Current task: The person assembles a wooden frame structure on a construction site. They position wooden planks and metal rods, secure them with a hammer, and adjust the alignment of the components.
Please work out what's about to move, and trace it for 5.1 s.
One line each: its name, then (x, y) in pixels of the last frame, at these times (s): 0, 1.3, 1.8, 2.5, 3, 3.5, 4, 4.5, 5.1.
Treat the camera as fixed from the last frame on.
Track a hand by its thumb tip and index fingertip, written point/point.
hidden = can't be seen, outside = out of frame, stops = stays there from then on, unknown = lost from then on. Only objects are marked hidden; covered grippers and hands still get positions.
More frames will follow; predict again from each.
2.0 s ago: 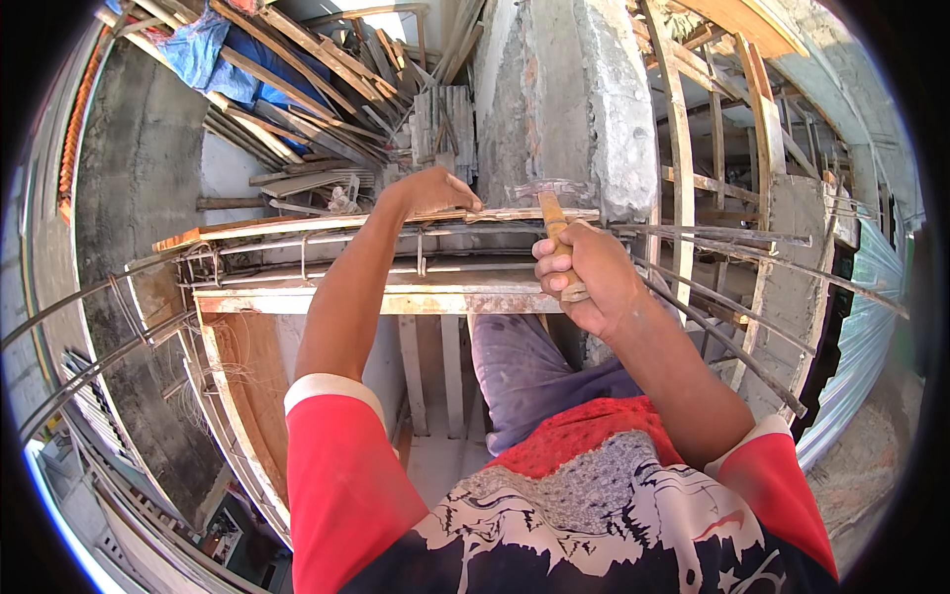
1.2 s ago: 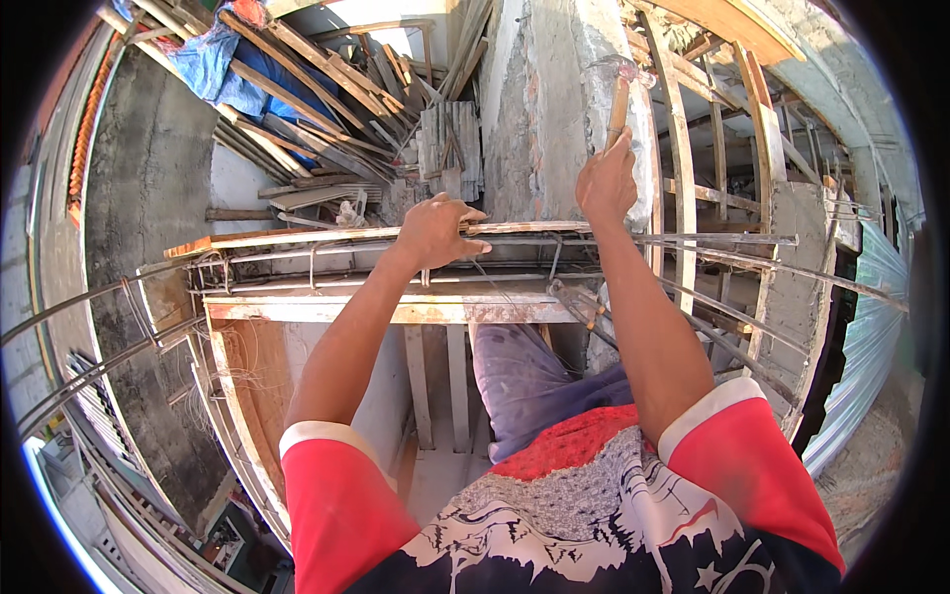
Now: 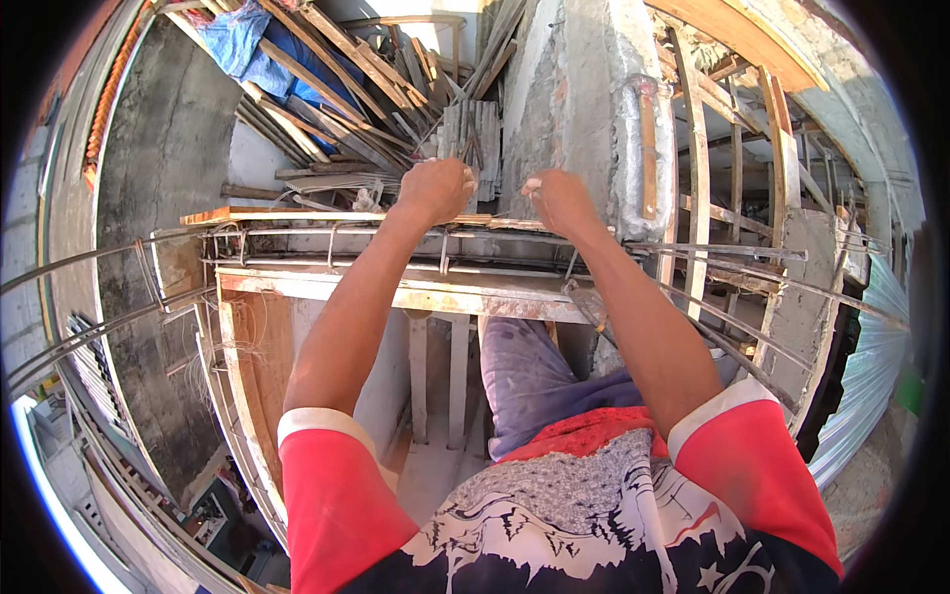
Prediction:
thin tie wire: (500, 193) (492, 216) (501, 215) (491, 249) (493, 274) (479, 239) (485, 238) (479, 239) (482, 251)
left hand: (472, 184)/(461, 189) (480, 215)/(486, 220) (486, 229)/(488, 219) (489, 269)/(492, 259) (493, 310)/(495, 306) (476, 227)/(481, 234) (480, 233)/(469, 232) (473, 227)/(482, 230) (479, 269)/(470, 266)
right hand: (531, 196)/(528, 195) (508, 214)/(513, 219) (529, 207)/(535, 213) (494, 240)/(486, 250) (501, 247)/(485, 246) (478, 261)/(474, 254) (488, 239)/(474, 258) (480, 219)/(473, 225) (493, 229)/(481, 237)

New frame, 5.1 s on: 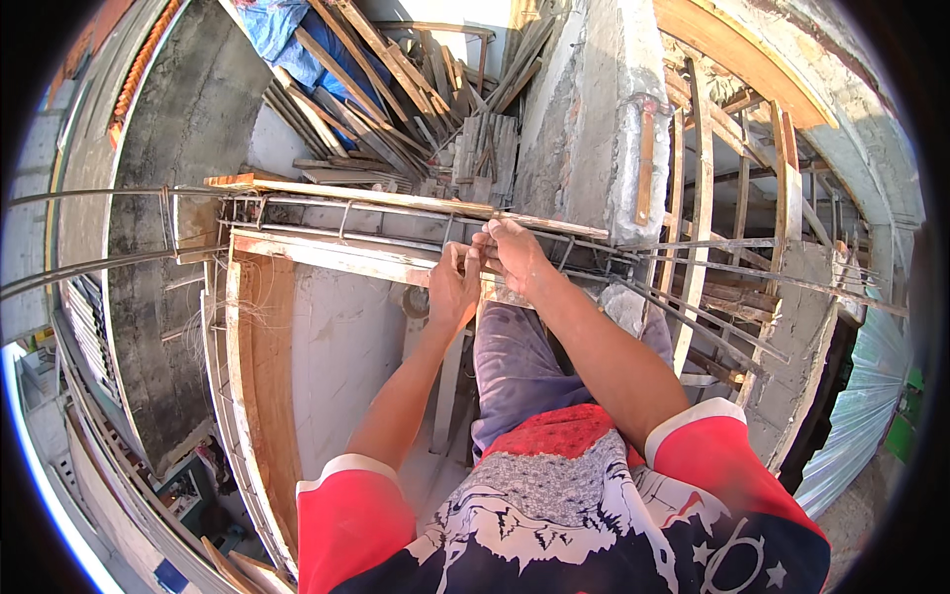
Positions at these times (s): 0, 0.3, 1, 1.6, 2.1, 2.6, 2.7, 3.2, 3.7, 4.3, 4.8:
thin tie wire: (481, 242) (484, 232) (489, 229) (491, 237) (483, 255) (462, 255) stops
left hand: (476, 257)/(468, 255) (476, 229)/(471, 190) (488, 234)/(481, 206) (492, 234)/(489, 209) (486, 270)/(476, 255) (462, 273)/(469, 276) (455, 280)/(462, 282) (456, 281)/(460, 287) (449, 284)/(452, 290) (457, 293)/(465, 301) (455, 290)/(464, 300)
right hand: (492, 222)/(481, 229) (490, 234)/(478, 239) (493, 241)/(483, 241) (490, 252)/(490, 252) (482, 280)/(476, 282) (549, 339)/(543, 326) (628, 358)/(625, 345) (658, 417)/(649, 416) (644, 386)/(637, 386) (624, 388)/(620, 389) (621, 388)/(617, 390)

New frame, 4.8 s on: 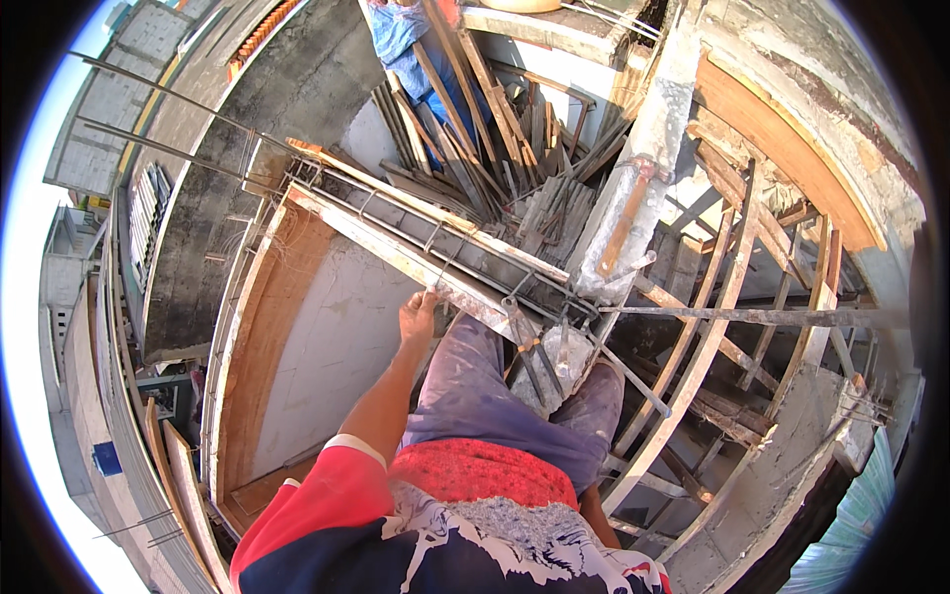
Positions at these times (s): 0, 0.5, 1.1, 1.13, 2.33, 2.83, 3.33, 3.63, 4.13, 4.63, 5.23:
long metal pincers: (530, 346) (530, 346) (530, 346) (530, 346) (530, 346) (530, 346) (530, 346) (539, 346) (468, 303) (465, 302) (460, 303)
left hand: (432, 289)/(438, 302) (434, 292)/(439, 300) (436, 293)/(439, 300) (436, 293)/(440, 300) (433, 299)/(433, 292) (450, 310)/(450, 297) (447, 293)/(446, 285) (450, 289)/(449, 280) (454, 293)/(452, 289) (460, 295)/(455, 291) (440, 286)/(438, 287)
right hand: (560, 447)/(557, 448) (559, 450)/(556, 451) (561, 450)/(557, 450) (562, 451)/(558, 451) (645, 518)/(647, 514) (460, 293)/(472, 282) (537, 367)/(555, 339) (542, 379)/(564, 349) (475, 340)/(495, 307) (480, 334)/(493, 301) (481, 334)/(493, 303)

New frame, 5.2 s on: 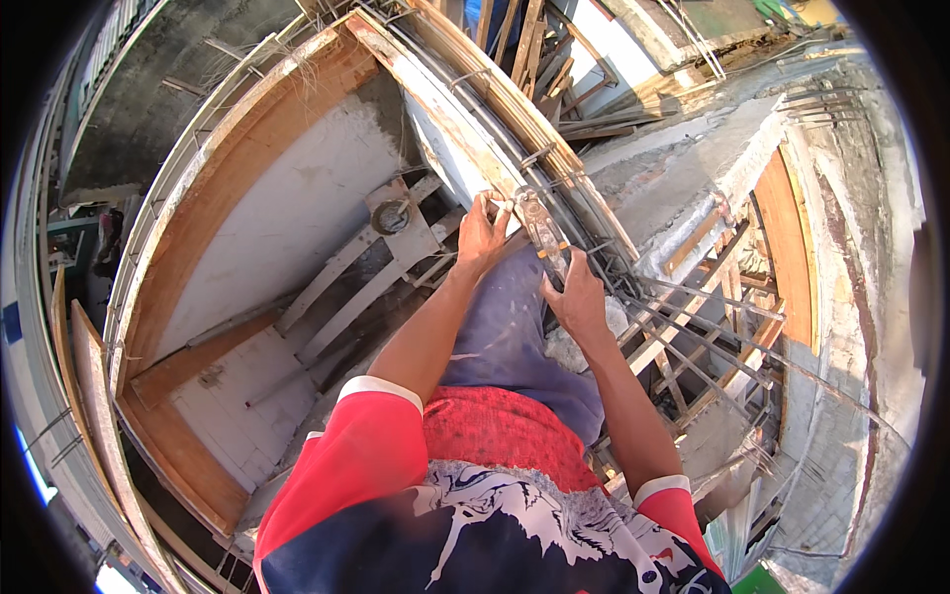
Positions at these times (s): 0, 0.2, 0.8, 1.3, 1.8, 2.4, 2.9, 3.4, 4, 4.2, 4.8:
long metal pincers: (548, 242) (573, 235) (569, 242) (567, 251) (570, 245) (574, 248) (557, 253) (570, 245) (597, 311) (597, 311) (607, 309)
left hand: (509, 208)/(500, 206) (506, 209)/(501, 214) (511, 208)/(509, 207) (507, 210)/(506, 209) (501, 206)/(502, 208) (505, 213)/(500, 216) (506, 223)/(506, 227) (506, 224)/(508, 227) (507, 227)/(508, 232) (499, 231)/(498, 237) (477, 253)/(479, 262)
right hand: (548, 280)/(574, 254) (553, 268)/(583, 244) (561, 274)/(587, 254) (551, 274)/(581, 256) (552, 283)/(578, 266) (558, 282)/(580, 268) (550, 276)/(537, 273) (569, 269)/(554, 269) (580, 337)/(610, 319) (579, 339)/(611, 322) (491, 225)/(485, 224)

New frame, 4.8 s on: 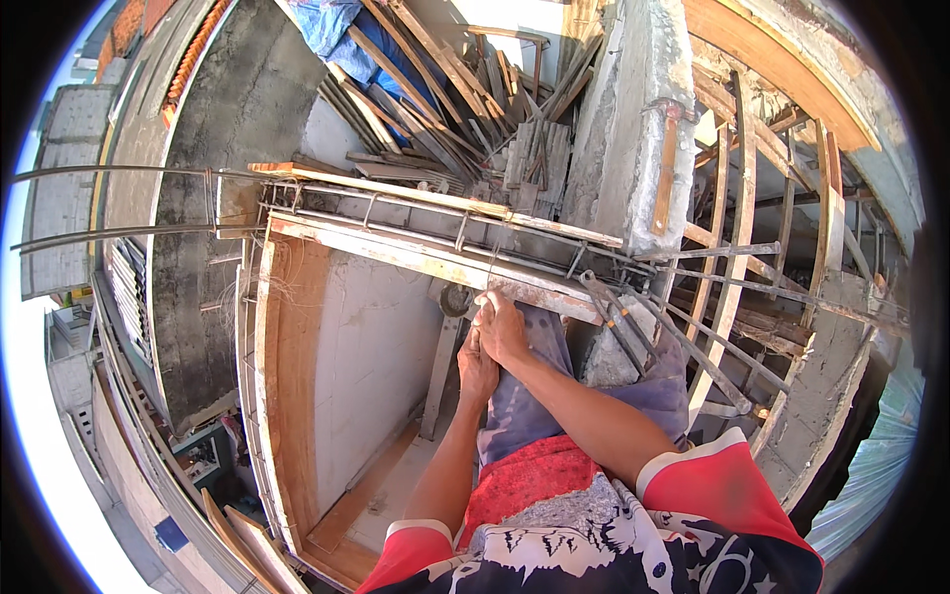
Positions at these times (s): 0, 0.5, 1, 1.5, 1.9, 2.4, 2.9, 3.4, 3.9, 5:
thin tie wire: (491, 272) (489, 278) (503, 274) (492, 265) (503, 271) (493, 269) (498, 267) (499, 259) (496, 256) (500, 238)
left hand: (483, 333)/(493, 335) (482, 296)/(495, 274) (483, 292)/(495, 275) (468, 301)/(475, 279) (432, 313)/(434, 298) (468, 312)/(460, 296) (508, 279)/(498, 274) (510, 274)/(498, 256) (507, 272)/(501, 259) (491, 242)/(496, 243)
right hand: (480, 302)/(478, 302) (491, 305)/(489, 297) (517, 287)/(511, 297) (461, 300)/(466, 301) (513, 278)/(520, 283) (515, 304)/(515, 298) (517, 250)/(515, 232) (514, 247)/(507, 232) (505, 238)/(520, 226) (504, 231)/(516, 231)

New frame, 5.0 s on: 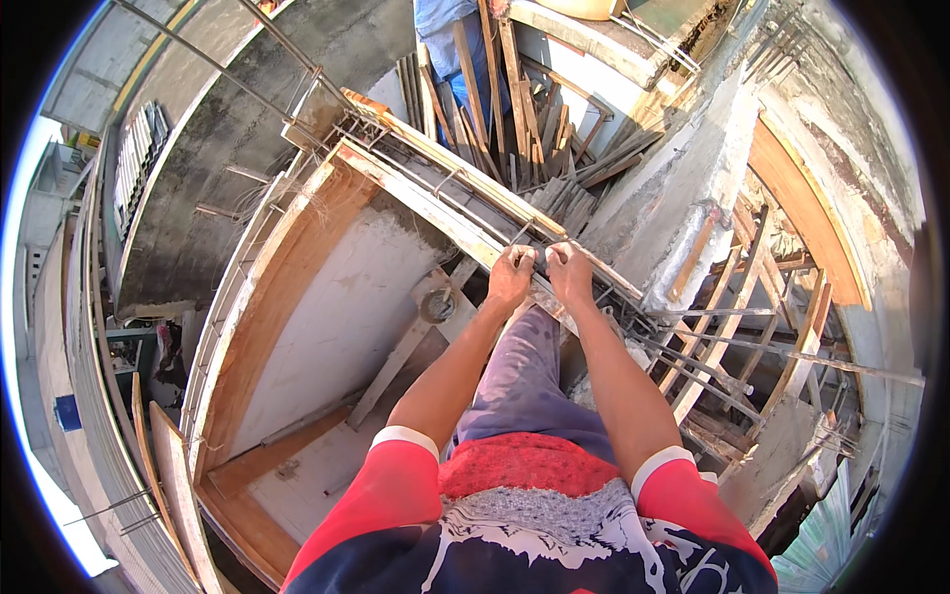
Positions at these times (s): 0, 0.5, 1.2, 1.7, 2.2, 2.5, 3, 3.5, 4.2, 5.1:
long metal pincers: (616, 330) (616, 330) (616, 330) (610, 350) (615, 350) (613, 347) (614, 348) (611, 348) (614, 360) (613, 348)
thin tie wire: (539, 254) (519, 270) (529, 276) (529, 274) stops
left hand: (529, 254)/(530, 258) (503, 270)/(512, 268) (536, 282)/(529, 275) (530, 294)/(517, 280) (507, 266)/(501, 248) (490, 213)/(480, 185) (505, 201)/(495, 180) (503, 200)/(494, 179) (495, 212)/(484, 185) (498, 216)/(479, 178)
right hand: (541, 251)/(548, 256) (528, 261)/(522, 255) (523, 340)/(524, 318) (601, 370)/(615, 346) (603, 374)/(623, 347) (605, 376)/(622, 349) (609, 382)/(625, 354) (608, 380)/(624, 353) (599, 400)/(616, 380) (605, 384)/(622, 363)

